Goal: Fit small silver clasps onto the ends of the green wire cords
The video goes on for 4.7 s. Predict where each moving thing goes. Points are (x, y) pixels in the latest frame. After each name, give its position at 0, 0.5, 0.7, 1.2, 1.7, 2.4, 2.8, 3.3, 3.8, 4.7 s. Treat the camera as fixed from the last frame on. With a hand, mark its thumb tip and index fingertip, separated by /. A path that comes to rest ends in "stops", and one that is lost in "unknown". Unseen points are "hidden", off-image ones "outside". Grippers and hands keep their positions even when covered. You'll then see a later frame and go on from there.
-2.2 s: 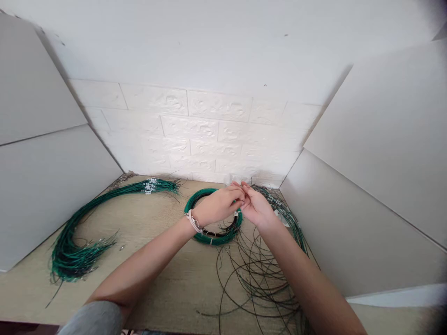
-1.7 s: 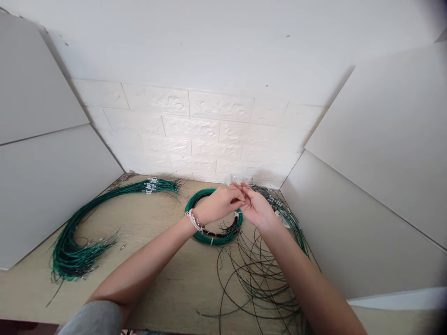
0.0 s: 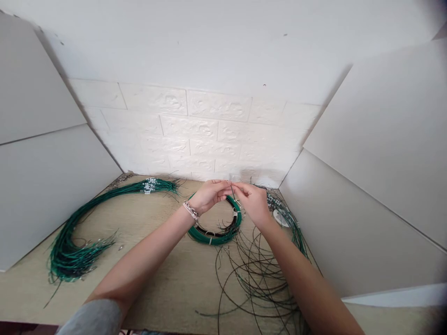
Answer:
left hand: (232, 184)/(234, 187) (230, 183)/(232, 186) (230, 183)/(231, 186) (232, 184)/(232, 187) (240, 190)/(239, 198) (241, 192)/(240, 199) (241, 192)/(240, 198) (240, 192)/(239, 197) (240, 193)/(238, 198) (238, 197)/(236, 205)
right hand: (236, 188)/(230, 186) (236, 189)/(229, 187) (235, 189)/(229, 188) (236, 187)/(236, 188) (240, 185)/(240, 189) (241, 186)/(243, 191) (240, 188)/(242, 192) (239, 188)/(240, 192) (240, 189)/(239, 193) (241, 196)/(238, 201)

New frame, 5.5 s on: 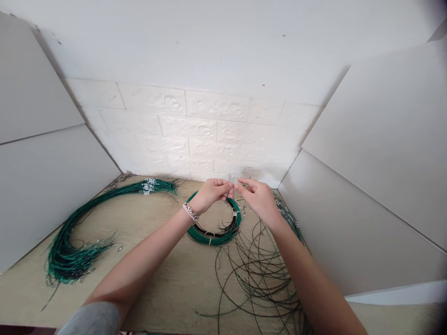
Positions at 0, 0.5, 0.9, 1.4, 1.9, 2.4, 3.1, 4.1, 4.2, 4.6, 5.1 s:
green wire cord pair: (230, 194) (232, 189) (233, 185) (233, 186) (234, 190) (234, 191) (233, 189) stops
left hand: (236, 185)/(235, 192) (230, 178)/(232, 183) (229, 180)/(229, 183) (234, 188)/(234, 191) (233, 189)/(234, 190) (233, 191)/(234, 193) (235, 191)/(236, 194) (233, 190)/(233, 191) (233, 190)/(232, 192) (230, 188)/(231, 192) (229, 183)/(228, 189)
right hand: (237, 187)/(236, 184) (228, 192)/(229, 200) (233, 188)/(232, 196) (236, 186)/(233, 187) (237, 192)/(235, 196) (237, 194)/(236, 199) (238, 193)/(238, 198) (237, 192)/(233, 195) (237, 191)/(233, 195) (236, 191)/(233, 194) (235, 192)/(232, 192)

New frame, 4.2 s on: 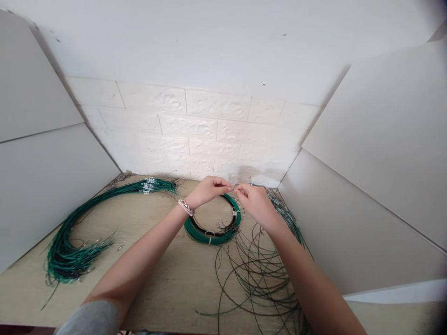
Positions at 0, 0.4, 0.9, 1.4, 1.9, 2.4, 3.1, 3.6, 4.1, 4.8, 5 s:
green wire cord pair: (234, 189) (233, 189) (232, 187) (235, 187) (241, 195) (231, 197) (234, 191) (235, 189) (237, 187) stops
left hand: (233, 190)/(232, 191) (230, 187)/(231, 192) (229, 183)/(228, 188) (229, 180)/(224, 188) (231, 190)/(232, 193) (233, 197)/(233, 197) (233, 192)/(232, 193) (231, 193)/(236, 190) (229, 186)/(235, 187) (229, 183)/(230, 182) (230, 185)/(232, 182)
right hand: (237, 191)/(233, 195) (236, 191)/(233, 194) (235, 192)/(232, 191) (247, 190)/(248, 180) (246, 177)/(242, 180) (228, 195)/(224, 193) (234, 191)/(231, 191) (237, 189)/(234, 189) (238, 186)/(236, 188) stops

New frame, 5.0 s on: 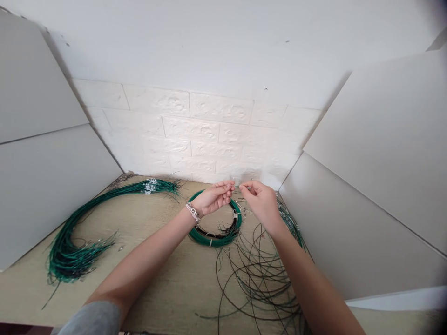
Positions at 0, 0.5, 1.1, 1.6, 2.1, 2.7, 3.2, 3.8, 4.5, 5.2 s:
left hand: (232, 187)/(233, 184) (232, 189)/(234, 186) (232, 189)/(233, 187) (234, 189)/(234, 188) (235, 189)/(235, 188) (233, 189)/(233, 186) (236, 188)/(235, 189) (237, 190)/(236, 191) stops

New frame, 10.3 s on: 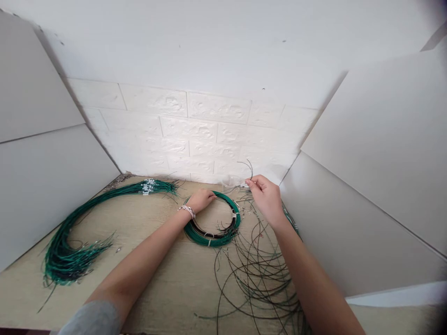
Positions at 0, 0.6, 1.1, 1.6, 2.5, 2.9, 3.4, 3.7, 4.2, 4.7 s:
green wire cord pair: (246, 181) (292, 172) (307, 193) (327, 220) (249, 204) (248, 206) (273, 185) (293, 216) (318, 254) (312, 255)
small silver clasp: (247, 184) (319, 166) (345, 184) (385, 210) (246, 198) (245, 198) (297, 159) hidden hidden hidden
left hand: (217, 197)/(217, 201) (215, 196)/(214, 200) (213, 199)/(215, 197) (214, 188)/(215, 174) (247, 213)/(248, 218) (248, 210)/(247, 218) (253, 222)/(252, 228) (270, 256)/(266, 263) outside unknown
right hand: (249, 181)/(248, 188) (330, 161)/(328, 168) unknown

